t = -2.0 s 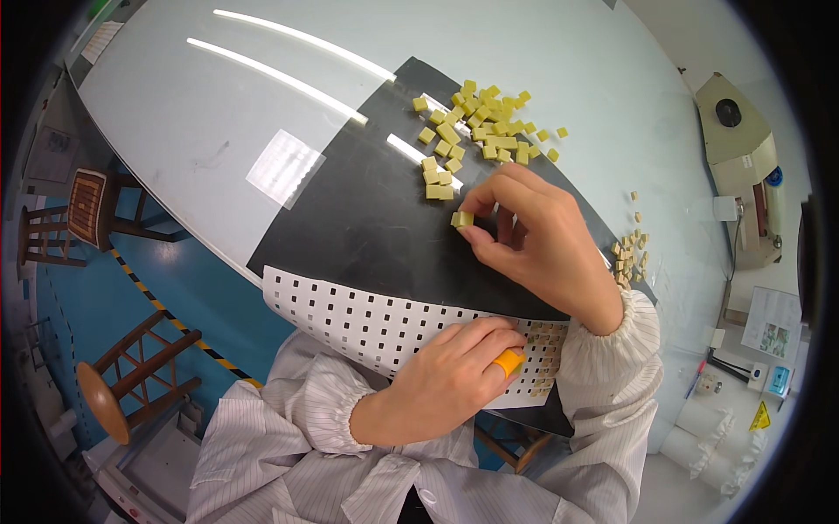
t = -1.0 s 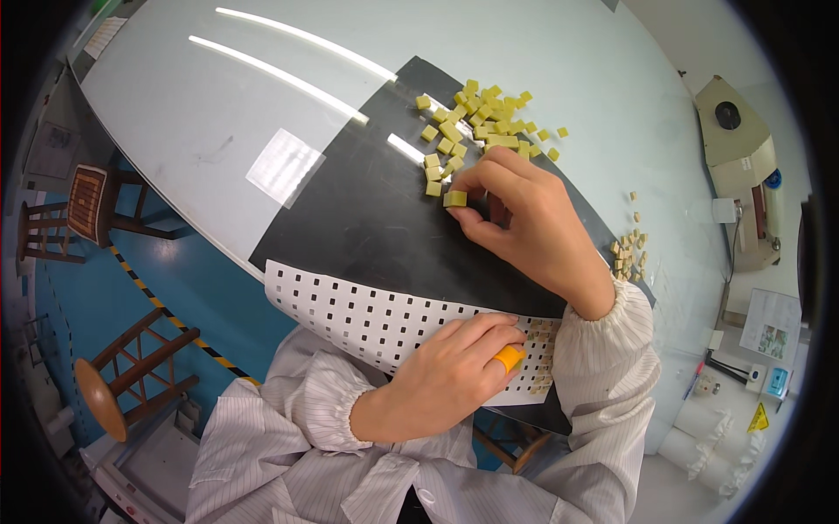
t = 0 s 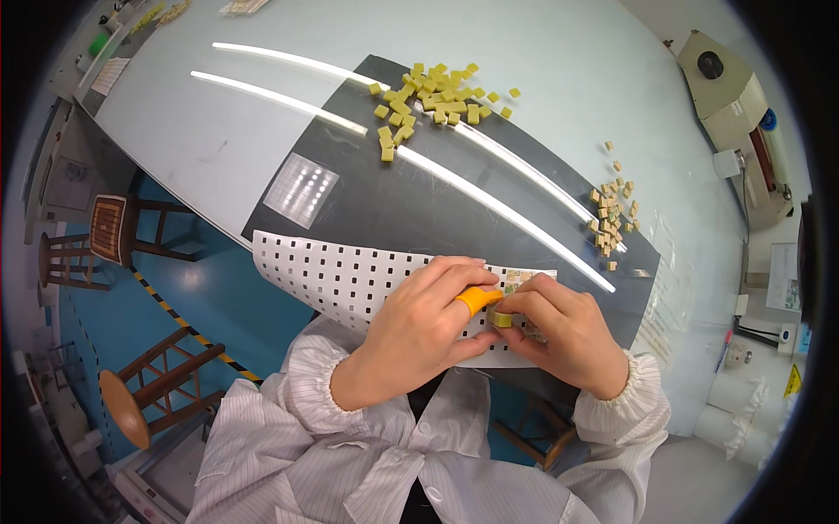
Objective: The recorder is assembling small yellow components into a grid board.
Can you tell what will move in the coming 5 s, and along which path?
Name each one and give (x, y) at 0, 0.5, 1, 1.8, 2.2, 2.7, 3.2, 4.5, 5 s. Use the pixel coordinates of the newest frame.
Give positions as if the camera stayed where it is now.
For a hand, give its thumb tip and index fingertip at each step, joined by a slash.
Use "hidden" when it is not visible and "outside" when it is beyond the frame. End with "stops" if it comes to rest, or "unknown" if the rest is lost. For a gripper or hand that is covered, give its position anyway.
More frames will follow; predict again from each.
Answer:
white perforated grid sheet: (374, 288) (386, 267) (384, 264) (383, 291) stops
small stack of yellow blocks: (502, 318) (515, 307) (519, 310) (496, 319) (494, 319) (495, 320) (493, 322) stops
left hand: (482, 333)/(490, 293) (515, 338)/(507, 295) (521, 331)/(519, 293) (484, 334)/(489, 305) (481, 330)/(486, 303) (480, 326)/(484, 306) (472, 331)/(482, 305) stops
right hand: (509, 328)/(507, 311) (544, 321)/(553, 277) (558, 302)/(557, 269) (513, 285)/(517, 271) (514, 283)/(520, 273) (521, 301)/(526, 308) (508, 318)/(511, 325) (497, 331)/(506, 320) (495, 343)/(503, 320)

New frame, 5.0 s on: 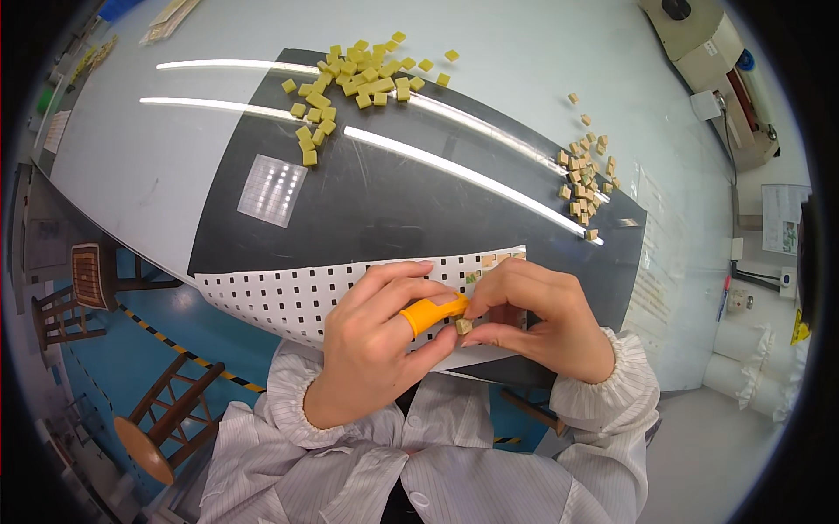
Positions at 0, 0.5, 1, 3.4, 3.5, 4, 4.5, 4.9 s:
right hand: (470, 342)/(475, 317) (480, 333)/(489, 319) (491, 294)/(497, 281) (476, 313)/(485, 321) (476, 313)/(485, 321) (477, 314)/(485, 321) (479, 313)/(485, 320) (468, 317)/(483, 322)

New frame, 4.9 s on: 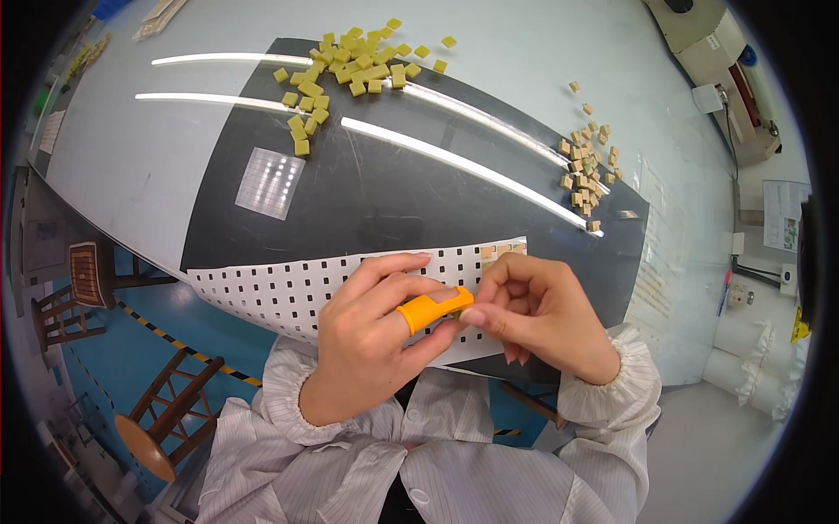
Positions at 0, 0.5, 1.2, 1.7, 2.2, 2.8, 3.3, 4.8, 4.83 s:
right hand: (468, 312)/(483, 316) (545, 224)/(558, 214) (475, 280)/(480, 264) (478, 274)/(489, 265) (475, 312)/(481, 316) unknown

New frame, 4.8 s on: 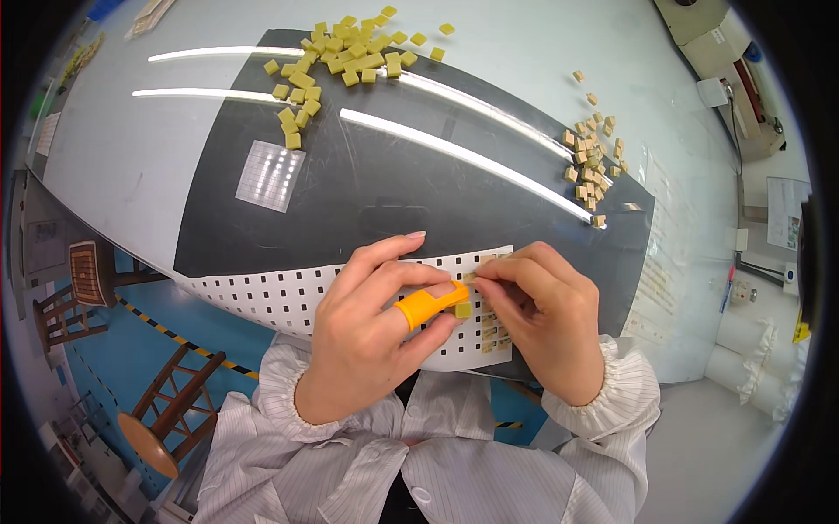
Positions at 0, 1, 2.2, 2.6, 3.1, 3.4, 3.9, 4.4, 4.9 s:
right hand: (483, 285)/(489, 274) (481, 288)/(492, 281) (488, 289)/(504, 284) (477, 305)/(481, 316) unknown

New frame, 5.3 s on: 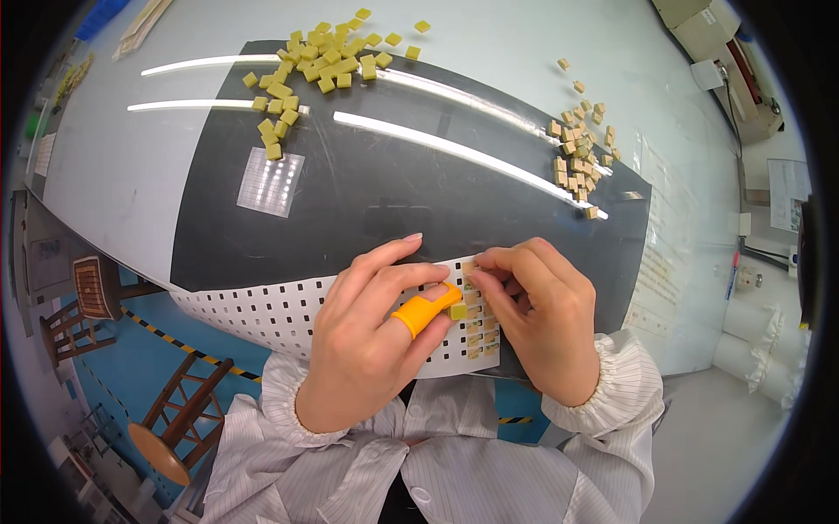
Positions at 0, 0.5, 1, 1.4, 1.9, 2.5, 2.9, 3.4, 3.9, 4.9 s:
right hand: (481, 280)/(489, 268) (483, 275)/(493, 269) (473, 300)/(481, 307) (468, 303)/(477, 311) (467, 302)/(475, 310) (461, 307)/(473, 308) (460, 322)/(472, 298) (473, 298)/(484, 287) (505, 273)/(506, 262) (488, 301)/(500, 300)

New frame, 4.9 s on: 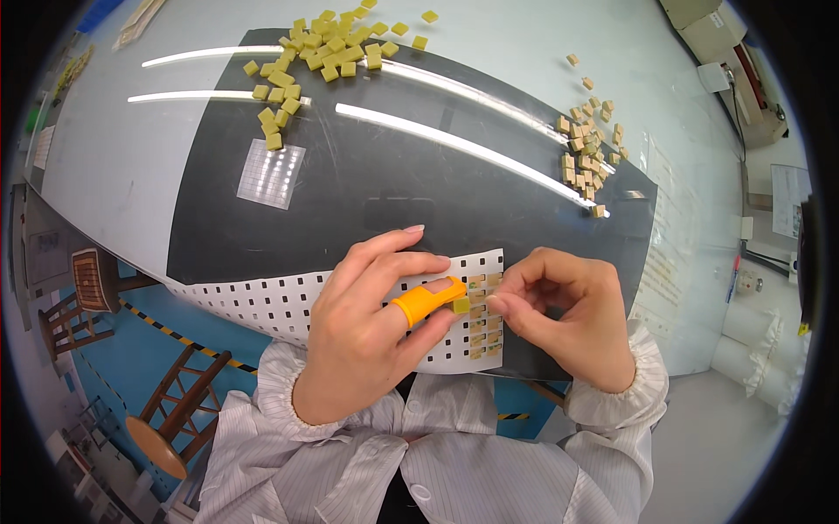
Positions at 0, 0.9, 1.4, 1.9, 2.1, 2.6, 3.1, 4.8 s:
yellow block with tan sticker: hidden hidden hidden hidden (507, 268) (528, 209) stops
right hand: (493, 300)/(505, 299) (473, 304)/(480, 310) (472, 305)/(480, 309) (463, 314)/(482, 310) (504, 270)/(513, 270) (488, 292)/(494, 280) (490, 292)/(501, 281) (465, 305)/(478, 307)

